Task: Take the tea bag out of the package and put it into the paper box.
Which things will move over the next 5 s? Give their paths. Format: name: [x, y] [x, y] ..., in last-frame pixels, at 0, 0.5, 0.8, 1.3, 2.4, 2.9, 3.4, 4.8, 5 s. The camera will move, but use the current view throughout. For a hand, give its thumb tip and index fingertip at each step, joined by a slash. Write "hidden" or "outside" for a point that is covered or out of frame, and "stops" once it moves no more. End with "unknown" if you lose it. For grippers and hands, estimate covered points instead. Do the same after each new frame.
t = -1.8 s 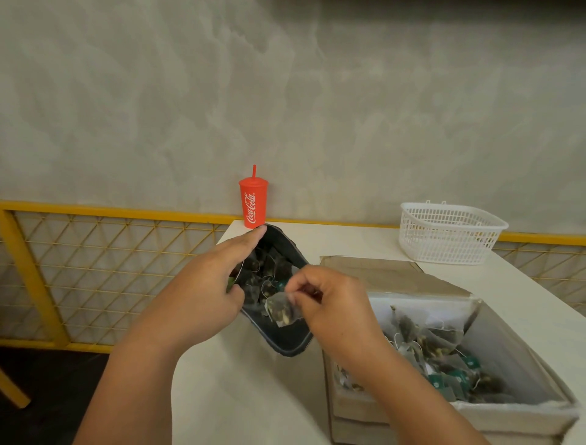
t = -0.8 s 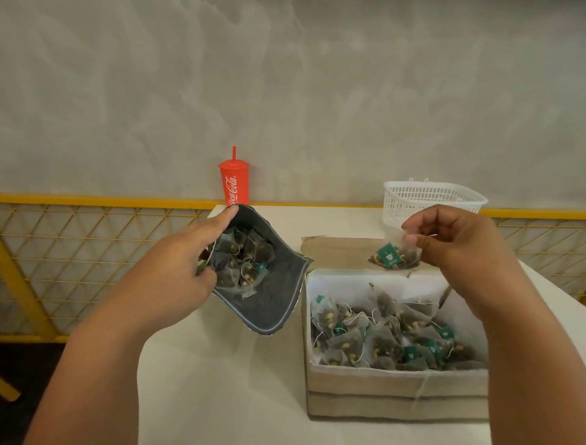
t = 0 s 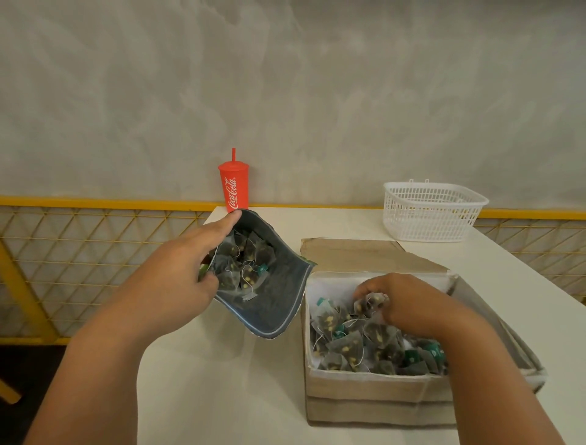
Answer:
dark foil tea pouch: [259, 273] [261, 274] [264, 274] [257, 273] [241, 258] [242, 252] [245, 264] [248, 258] [247, 257]
mesh tea bags with tags: hidden hidden hidden hidden hidden hidden [261, 297] [245, 283] [247, 296]
left hand: [218, 264]/[243, 200] [218, 262]/[243, 201] [222, 263]/[249, 200] [218, 264]/[242, 198] [199, 259]/[227, 197] [195, 260]/[224, 197] [204, 260]/[232, 200] [209, 263]/[242, 203] [209, 263]/[240, 203]
right hand: [379, 316]/[347, 299] [407, 287]/[384, 271] [414, 312]/[387, 291] [311, 275]/[287, 263] [237, 270]/[236, 260] [228, 277]/[219, 267] [267, 274]/[247, 273] [251, 290]/[245, 280] [250, 280]/[237, 282]

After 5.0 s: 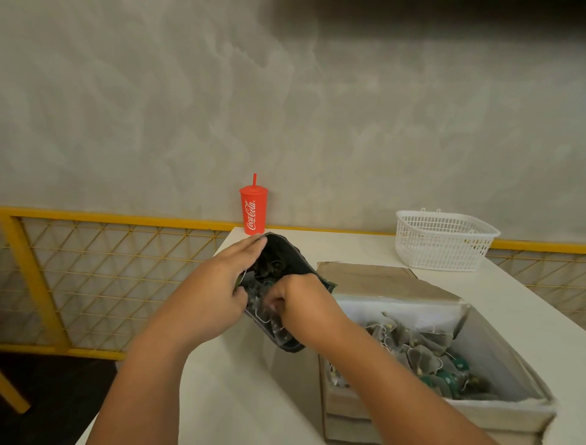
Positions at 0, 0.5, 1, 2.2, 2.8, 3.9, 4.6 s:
dark foil tea pouch: [275, 278] [280, 291] [284, 291] [277, 290] [272, 298] [266, 280] [273, 293]
mesh tea bags with tags: [271, 314] [323, 291] [428, 312] hidden hidden hidden hidden
mesh tea bags with tags: hidden hidden hidden hidden hidden [254, 307] [307, 290]
left hand: [240, 281]/[270, 228] [243, 280]/[270, 226] [241, 281]/[269, 228] [234, 279]/[262, 225] [228, 286]/[264, 233] [227, 284]/[263, 230] [234, 283]/[265, 229]
right hand: [275, 299]/[262, 301] [328, 282]/[326, 273] [421, 293]/[422, 285] [371, 304]/[363, 289] [242, 286]/[243, 288] [260, 293]/[252, 294] [311, 273]/[311, 274]

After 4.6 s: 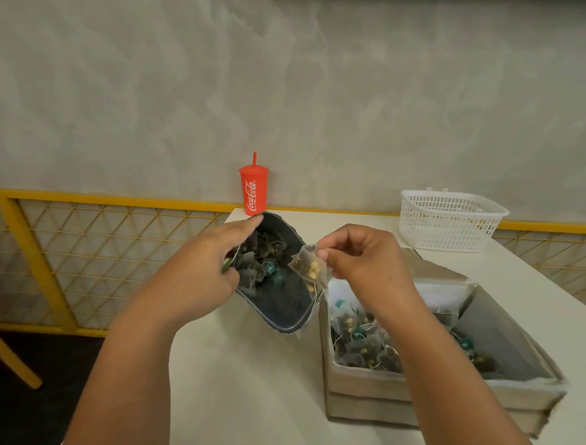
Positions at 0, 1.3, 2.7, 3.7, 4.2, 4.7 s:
dark foil tea pouch: [274, 272] [290, 268] [291, 269] [272, 265] [273, 256] [274, 261]
mesh tea bags with tags: [309, 268] [474, 317] [451, 296] hidden hidden hidden
left hand: [233, 262]/[265, 205] [244, 259]/[272, 200] [245, 263]/[273, 204] [228, 259]/[267, 208] [226, 255]/[261, 202] [222, 256]/[257, 200]
right hand: [314, 251]/[314, 252] [480, 297]/[476, 298] [455, 272]/[440, 270] [273, 286]/[252, 275] [241, 278]/[238, 269] [242, 266]/[245, 271]

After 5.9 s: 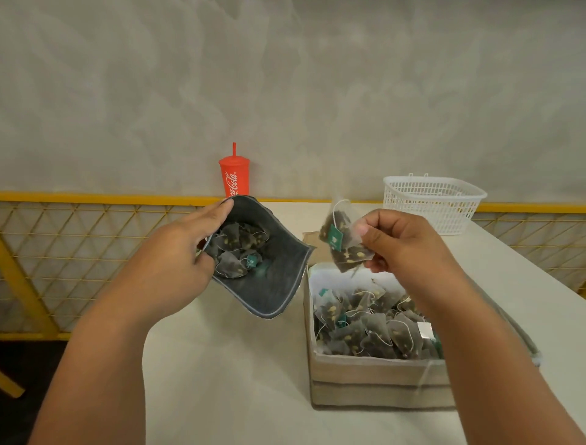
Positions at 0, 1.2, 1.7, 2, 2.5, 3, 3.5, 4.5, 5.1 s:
mesh tea bags with tags: hidden hidden hidden hidden hidden hidden [323, 241] [365, 272] [458, 321]
left hand: [203, 248]/[235, 191] [212, 252]/[241, 194] [205, 248]/[234, 191] [197, 250]/[229, 192] [206, 253]/[247, 196] [198, 253]/[234, 195] [205, 251]/[236, 193] [206, 252]/[237, 197] [216, 253]/[246, 196]
right hand: [352, 224]/[350, 239] [372, 326]/[359, 338] [282, 250]/[260, 246] [229, 272]/[219, 263] [224, 264]/[227, 259] [230, 253]/[231, 253] [332, 221]/[330, 236] [349, 244]/[345, 248] [470, 311]/[463, 309]

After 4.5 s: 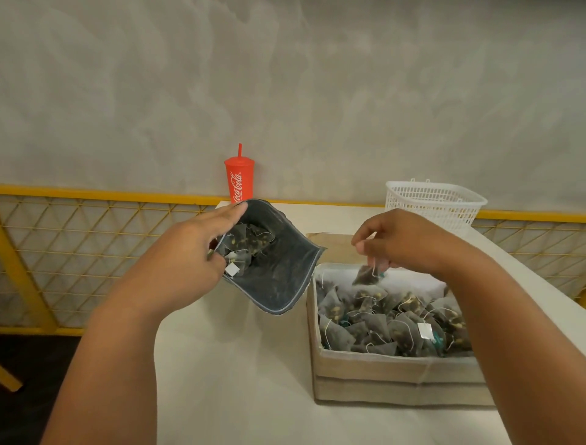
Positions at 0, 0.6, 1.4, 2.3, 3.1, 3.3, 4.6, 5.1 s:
dark foil tea pouch: [267, 256] [275, 256] [272, 256] [260, 250] [254, 247] [254, 247] [251, 258] [261, 257]
mesh tea bags with tags: [369, 273] [458, 322] hidden hidden hidden hidden hidden hidden
mesh tea bags with tags: hidden hidden hidden hidden hidden hidden [290, 246] [373, 279]
left hand: [216, 249]/[248, 196] [226, 250]/[256, 196] [223, 250]/[252, 198] [210, 249]/[245, 193] [207, 250]/[238, 187] [207, 249]/[237, 187] [207, 251]/[237, 191] [213, 249]/[244, 190]
right hand: [354, 245]/[350, 249] [470, 312]/[463, 311] [377, 267]/[373, 269] [225, 255]/[226, 236] unknown

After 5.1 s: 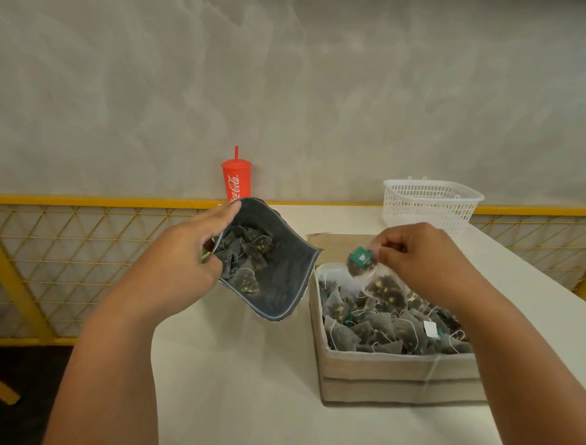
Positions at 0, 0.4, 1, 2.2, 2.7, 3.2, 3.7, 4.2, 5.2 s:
mesh tea bags with tags: [377, 278] [381, 311] [393, 290] hidden hidden hidden hidden hidden hidden
mesh tea bags with tags: hidden hidden hidden hidden hidden hidden [259, 266] [384, 221] [380, 275]
right hand: [367, 245]/[362, 255] [370, 279]/[361, 281] [404, 266]/[393, 267] [230, 263]/[233, 259] unknown

